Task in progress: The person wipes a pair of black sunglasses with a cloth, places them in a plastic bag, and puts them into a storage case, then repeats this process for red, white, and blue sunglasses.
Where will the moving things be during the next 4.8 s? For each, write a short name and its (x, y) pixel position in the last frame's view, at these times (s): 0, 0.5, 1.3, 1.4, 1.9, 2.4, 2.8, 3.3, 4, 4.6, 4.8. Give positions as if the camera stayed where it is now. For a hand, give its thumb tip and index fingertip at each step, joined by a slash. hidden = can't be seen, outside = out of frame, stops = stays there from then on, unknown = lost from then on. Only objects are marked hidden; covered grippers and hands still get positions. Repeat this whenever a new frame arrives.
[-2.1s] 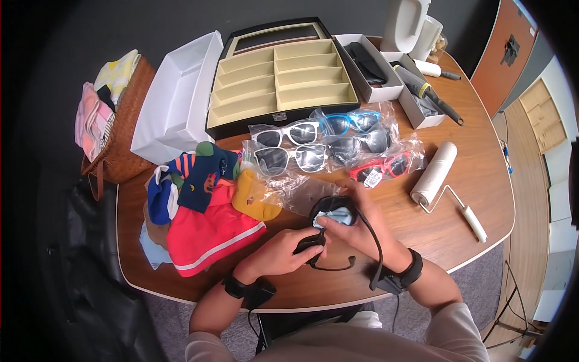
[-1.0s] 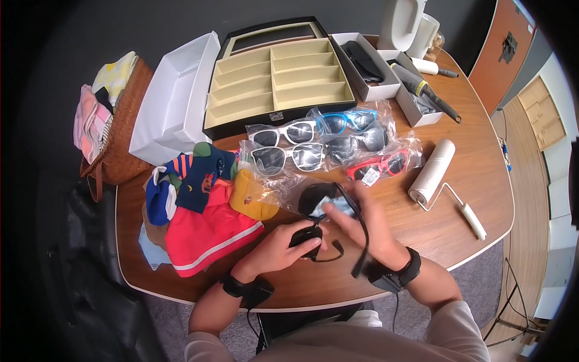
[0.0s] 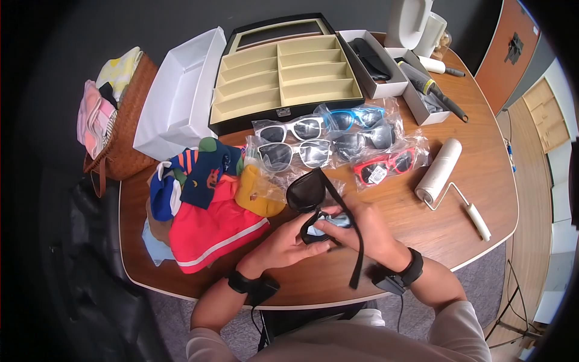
black sunglasses: (317, 211) (315, 219) (314, 213) (312, 208) (316, 213) (320, 218) (319, 217) (311, 215) (321, 247) (316, 233) (325, 218)
light blue cleaning cloth: (329, 224) (334, 236) (331, 230) (327, 227) (341, 216) (346, 219) (344, 211) (347, 209) (349, 210) (354, 209) (361, 197)
left hand: (328, 247)/(334, 209) (327, 241)/(331, 213) (324, 243)/(331, 217) (321, 238)/(328, 218) (323, 239)/(329, 226) (321, 241)/(325, 232) (321, 241)/(331, 229) (312, 237)/(316, 235) (313, 269)/(315, 271) (298, 248)/(312, 243) (282, 217)/(313, 205)
right hand: (320, 228)/(336, 211) (321, 241)/(336, 216) (323, 229)/(330, 218) (326, 223)/(333, 221) (327, 216)/(334, 213) (327, 220)/(327, 221) (333, 207)/(332, 214) (336, 205)/(337, 205) (331, 219)/(338, 187) (348, 202)/(342, 214) (363, 183)/(352, 205)

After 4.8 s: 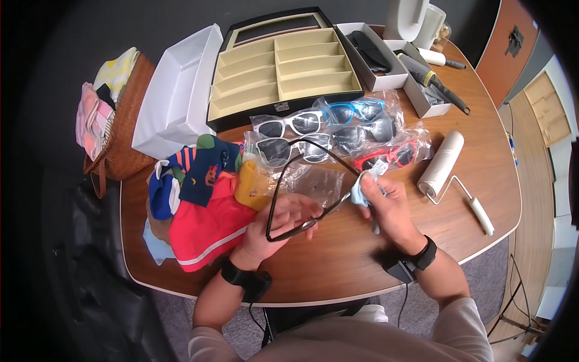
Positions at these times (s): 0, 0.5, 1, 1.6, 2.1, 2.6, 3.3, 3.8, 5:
black sunglasses: (325, 214) (331, 212) (328, 217) (328, 215) (336, 211) (338, 200) (342, 201) (339, 203) (327, 182)
light blue cleaning cloth: (362, 192) (369, 184) (358, 209) (359, 211) (364, 193) (346, 232) (342, 229) (332, 238) (333, 237)
left hand: (281, 213)/(313, 200) (267, 237)/(303, 210) (262, 242)/(271, 231) (260, 248)/(262, 232) (277, 258)/(277, 241) (301, 256)/(294, 241) (307, 257)/(301, 240) (292, 261)/(287, 242) (318, 240)/(309, 233)
right hand: (363, 177)/(353, 200) (367, 171)/(358, 185) (334, 215)/(352, 190) (350, 198)/(355, 182) (373, 170)/(360, 184) (334, 207)/(330, 225) (326, 228)/(325, 219) (321, 239)/(318, 225) (321, 227)/(333, 223)

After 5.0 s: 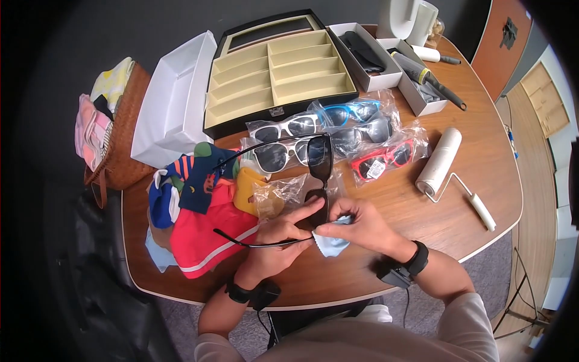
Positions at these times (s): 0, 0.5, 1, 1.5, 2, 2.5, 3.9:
black sunglasses: (324, 186) (337, 205) (346, 215) (348, 221) (334, 217) (336, 235) (315, 210)
light blue cleaning cloth: (332, 240) (354, 206) (362, 199) (364, 194) (371, 201) (361, 221) (352, 215)
left hand: (317, 243)/(308, 236) (318, 262)/(310, 252) (320, 268)/(314, 260) (311, 271)/(303, 258) (244, 247)/(280, 228) (300, 249)/(326, 225) (262, 201)/(307, 201)
right hand: (319, 231)/(332, 226) (340, 199)/(358, 195) (349, 182)/(366, 186) (362, 171)/(359, 173) (370, 175)/(366, 192) (356, 206)/(355, 198) (345, 204)/(344, 192)

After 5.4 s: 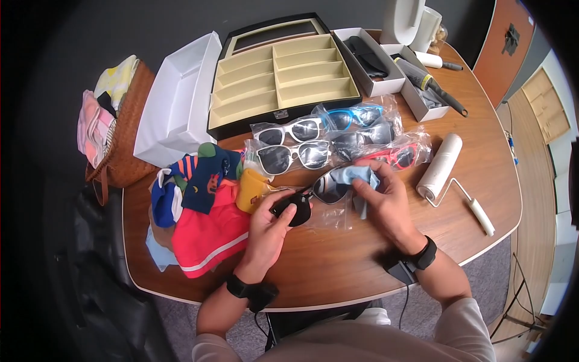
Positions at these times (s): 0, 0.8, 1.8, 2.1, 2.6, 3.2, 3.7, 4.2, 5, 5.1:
black sunglasses: (309, 193) (321, 201) (331, 208) (332, 201) (332, 197) (327, 199) (309, 187) (300, 184) (369, 160) (375, 154)
light blue cleaning cloth: (358, 181) (353, 195) (329, 227) (341, 212) (342, 214) (350, 195) (339, 200) (383, 193) stops
left hand: (293, 206)/(295, 192) (301, 219)/(300, 201) (328, 252)/(325, 199) (326, 250)/(323, 197) (324, 257)/(322, 196) (303, 222)/(303, 198) (291, 211)/(289, 188) (280, 209)/(278, 187) (317, 238)/(305, 194) (326, 242)/(318, 195)
right hand: (352, 183)/(356, 166) (345, 192)/(360, 170) (323, 230)/(353, 161) (333, 215)/(353, 159) (329, 227)/(345, 163) (368, 184)/(357, 176) (342, 206)/(349, 162) (388, 188)/(383, 179) (397, 156)/(392, 157) (403, 152)/(399, 155)

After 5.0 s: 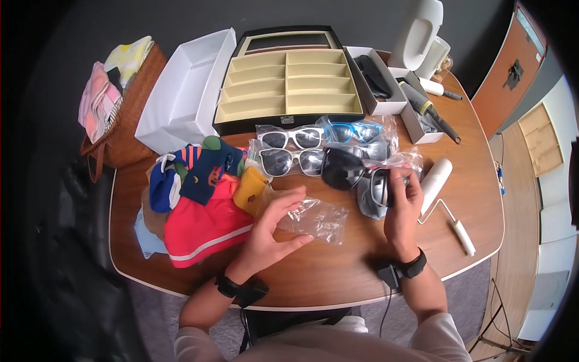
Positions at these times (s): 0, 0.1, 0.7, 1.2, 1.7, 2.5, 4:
black sunglasses: (366, 173) (373, 168) (366, 174) (366, 174) (364, 186) (361, 194) (357, 197)
clear plastic bag: (309, 217) (309, 217) (292, 211) (275, 213) (274, 211) (278, 207) (279, 198)
left hand: (311, 239)/(304, 197) (318, 245)/(317, 200) (328, 227)/(328, 195) (324, 220)/(326, 196) (317, 208)/(319, 189) (319, 218)/(326, 188) (302, 209)/(318, 188)
right hand: (392, 172)/(388, 173) (399, 169)/(394, 172) (391, 172)/(389, 173) (390, 170)/(388, 173) (389, 173)/(388, 181) (385, 177)/(380, 188) (382, 182)/(377, 194)

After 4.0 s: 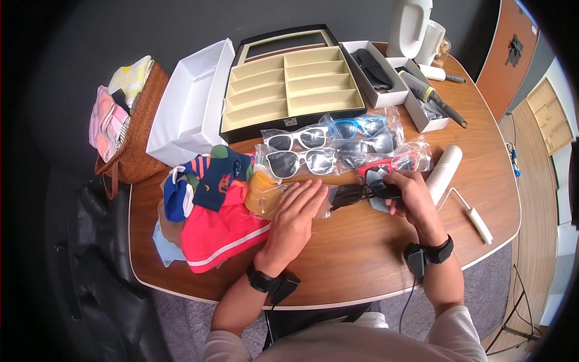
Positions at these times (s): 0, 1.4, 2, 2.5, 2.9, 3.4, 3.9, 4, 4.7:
black sunglasses: (365, 192) (330, 206) (332, 171) (308, 189) (308, 192) (317, 181) (324, 177) (314, 187) (297, 185)
clear plastic bag: (285, 199) (286, 201) (332, 174) (311, 192) (311, 195) (319, 183) (325, 179) (315, 188) (304, 192)
left hand: (311, 208)/(324, 186) (325, 219)/(327, 191) (332, 231)/(326, 207) (302, 193)/(306, 173) (265, 177)/(279, 164) (271, 180)/(274, 171) (273, 180)/(275, 165) (279, 184)/(283, 162) (268, 176)/(297, 168)
right hand: (388, 174)/(385, 187) (355, 198)/(346, 201) (364, 193)/(355, 179) (337, 214)/(351, 212) (338, 209)/(334, 203) (354, 192)/(349, 179) (359, 188)/(355, 180) (353, 194)/(351, 186) (346, 209)/(341, 204)

